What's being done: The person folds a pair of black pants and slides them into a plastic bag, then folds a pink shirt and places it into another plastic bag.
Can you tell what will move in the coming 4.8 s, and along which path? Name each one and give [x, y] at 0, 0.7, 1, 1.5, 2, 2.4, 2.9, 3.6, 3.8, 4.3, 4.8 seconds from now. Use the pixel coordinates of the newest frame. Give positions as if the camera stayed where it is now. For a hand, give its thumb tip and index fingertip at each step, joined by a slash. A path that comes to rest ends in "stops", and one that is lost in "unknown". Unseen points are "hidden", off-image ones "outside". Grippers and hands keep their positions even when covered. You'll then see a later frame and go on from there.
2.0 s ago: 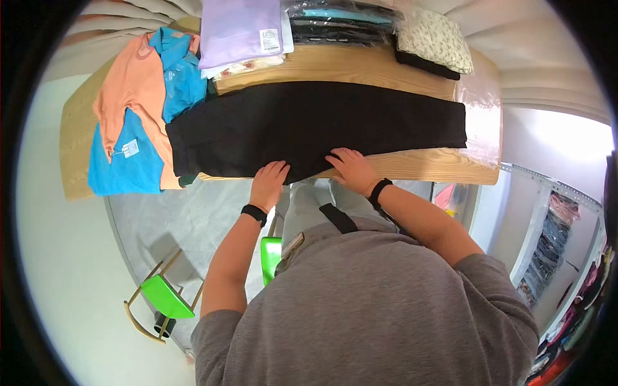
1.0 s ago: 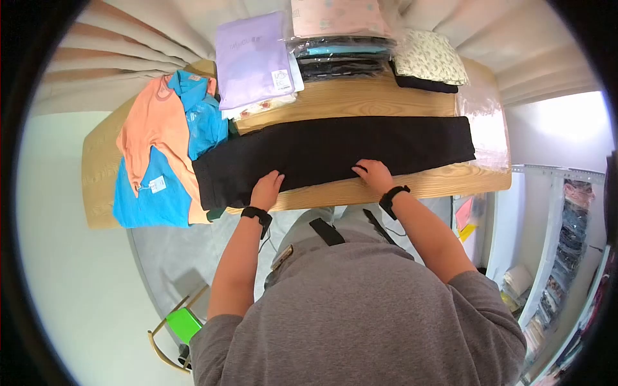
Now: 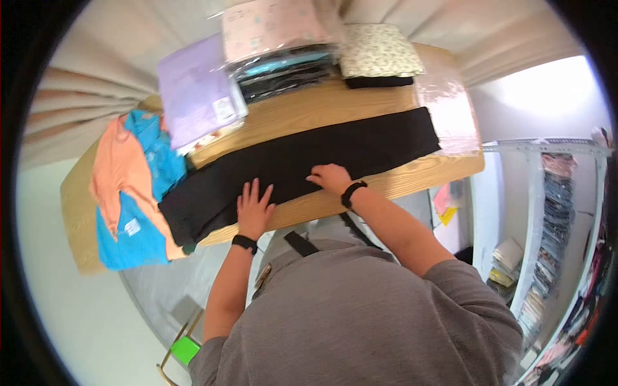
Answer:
black pants: [299, 164] [326, 154] [330, 156] [327, 157] [334, 153] [313, 159] [290, 167] [248, 181] [246, 182] [253, 182] [232, 193]
right hand: [309, 178]/[316, 177] [426, 139]/[431, 148] [433, 145]/[433, 149] [430, 128]/[436, 117] [425, 118]/[434, 116] [425, 131]/[428, 133] [433, 123]/[431, 120] [249, 195]/[247, 156] [248, 198]/[244, 177] [269, 200]/[263, 187] [316, 204]/[307, 198]

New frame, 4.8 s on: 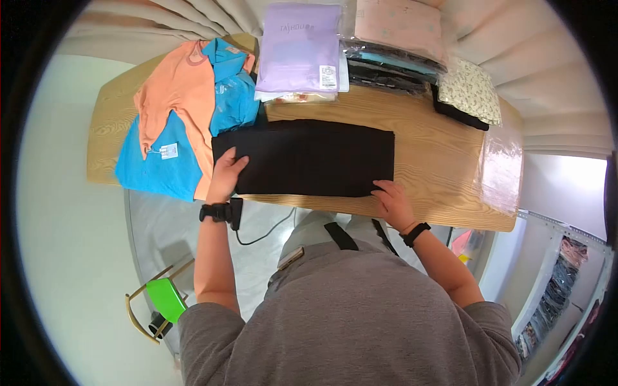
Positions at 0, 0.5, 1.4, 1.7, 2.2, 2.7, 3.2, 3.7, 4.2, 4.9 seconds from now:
black pants: [307, 158] [298, 158] [357, 169] [361, 169] [353, 164] [364, 161] [395, 160] [394, 164] [389, 161] [443, 189]
left hand: [248, 158]/[251, 149] [220, 162]/[208, 161] [290, 159]/[273, 155] [300, 159]/[281, 161] [282, 160]/[276, 159] [315, 160]/[313, 147] [422, 168]/[406, 141] [377, 173]/[382, 160] unknown
right hand: [380, 201]/[375, 193] [374, 183]/[378, 169] [427, 181]/[432, 177] [424, 185]/[431, 184] [393, 182]/[402, 166] [355, 184]/[358, 164] [423, 169]/[415, 169] [419, 171]/[416, 168] [412, 169]/[429, 171] [452, 199]/[450, 193]

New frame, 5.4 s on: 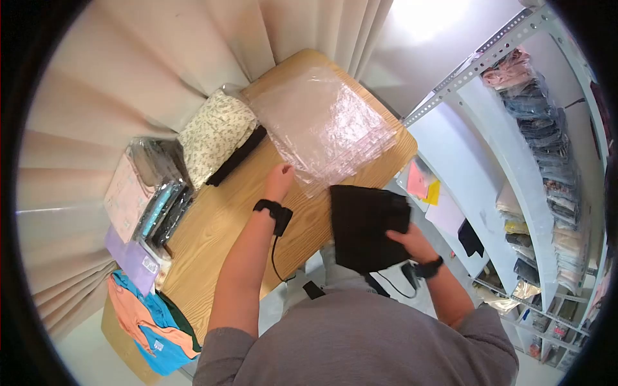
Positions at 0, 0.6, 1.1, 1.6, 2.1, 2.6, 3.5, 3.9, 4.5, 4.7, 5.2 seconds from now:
black pants: [368, 228] [433, 207] [407, 189] [288, 219] [275, 229] [310, 198] [309, 225] [314, 236] [308, 232] [306, 233] [306, 238]
clear plastic bag: [323, 128] [328, 124] [319, 155] [220, 268] [230, 268] [240, 259] [240, 257] [247, 242] [242, 240] [239, 242] [234, 247]
left hand: [293, 168]/[291, 167] [299, 155]/[295, 156] [278, 201]/[283, 186] [236, 318]/[230, 308] [247, 304]/[244, 296] [290, 286]/[275, 278] [289, 269]/[280, 264] [283, 262]/[274, 254] [278, 264]/[263, 253] [280, 271]/[268, 256] [271, 241]/[263, 223]
right hand: [388, 232]/[384, 223] [451, 217]/[449, 206] [433, 196]/[429, 181] [312, 216]/[307, 194] [293, 223]/[288, 199] [333, 186]/[324, 169] [323, 212]/[315, 203] [327, 227]/[318, 218] [315, 211]/[305, 204] [312, 213]/[301, 206] [307, 222]/[293, 213]

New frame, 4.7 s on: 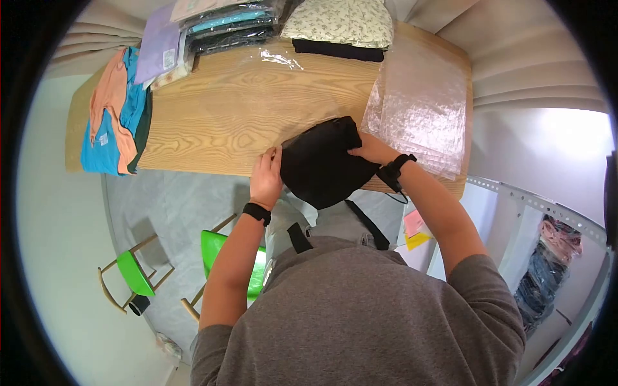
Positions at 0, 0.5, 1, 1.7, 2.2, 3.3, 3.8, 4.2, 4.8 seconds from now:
black pants: [326, 162] [324, 164] [319, 164] [309, 147] [301, 151] [284, 142] [247, 117] [232, 113] [220, 101]
clear plastic bag: [275, 108] [265, 109] [265, 107] [265, 105] [265, 108] [259, 105] [235, 107] [233, 113] [232, 116]
left hand: [275, 168]/[279, 146] [297, 137]/[307, 116] [310, 137]/[324, 116] [278, 184]/[273, 180] [293, 186]/[299, 185] [312, 180]/[308, 169] [303, 180]/[295, 162] [297, 185]/[289, 171] [291, 202]/[281, 185]
right hand: [349, 153]/[345, 139] [340, 155]/[336, 137] [332, 155]/[329, 139] [333, 127]/[333, 120] [340, 126]/[347, 122] [313, 153]/[305, 153] [273, 127]/[273, 152] [263, 127]/[261, 147] [252, 113]/[261, 123]

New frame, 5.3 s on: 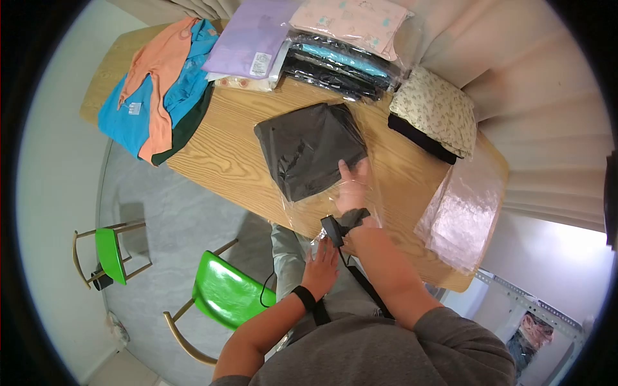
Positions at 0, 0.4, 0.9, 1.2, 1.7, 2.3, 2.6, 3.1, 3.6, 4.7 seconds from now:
black pants: [310, 150] [311, 155] [311, 154] [321, 182] [325, 183] [340, 204] [346, 162] [338, 187] [336, 186] [339, 178]
clear plastic bag: [319, 174] [321, 180] [322, 185] [327, 211] [333, 219] [346, 182] [347, 160] [343, 190] [341, 188] [341, 179]
left hand: [339, 271]/[335, 249] [305, 276]/[302, 268] [278, 225]/[281, 233] [267, 245]/[268, 244] [279, 238]/[288, 224] [248, 175]/[266, 183] [267, 188]/[285, 200] [289, 204]/[296, 215] [289, 202]/[298, 216] unknown
right hand: [341, 163]/[352, 154] [376, 252]/[370, 255] [377, 188]/[376, 194] [388, 214]/[390, 206] [386, 220]/[378, 212] [429, 168]/[413, 178] [417, 188]/[404, 196] [401, 204]/[393, 212] [387, 211]/[394, 201] [359, 191]/[361, 170]

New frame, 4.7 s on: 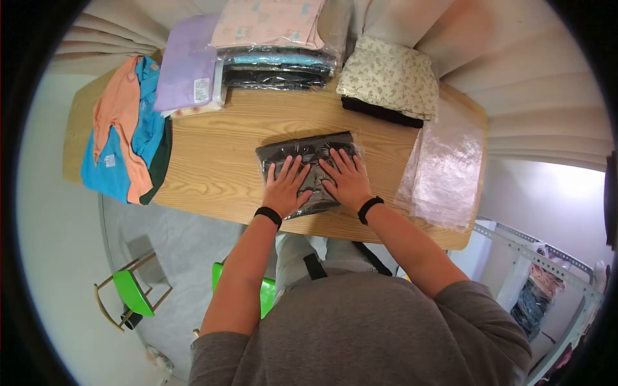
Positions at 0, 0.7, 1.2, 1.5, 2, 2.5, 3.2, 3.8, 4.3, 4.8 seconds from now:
black pants: [309, 172] [309, 172] [309, 172] [309, 172] [309, 172] [309, 172] [309, 172] [309, 169] [309, 163] [299, 192]
clear plastic bag: [311, 172] [311, 172] [311, 172] [311, 172] [311, 172] [311, 172] [311, 172] [311, 170] [311, 163] [301, 193]
right hand: [325, 181]/[323, 161] [326, 179]/[324, 158] [326, 176]/[324, 156] [326, 175]/[324, 156] [314, 188]/[314, 170] [319, 176]/[316, 158] [332, 173]/[328, 154] [354, 176]/[354, 164] [357, 201]/[360, 178] [354, 161]/[354, 166]

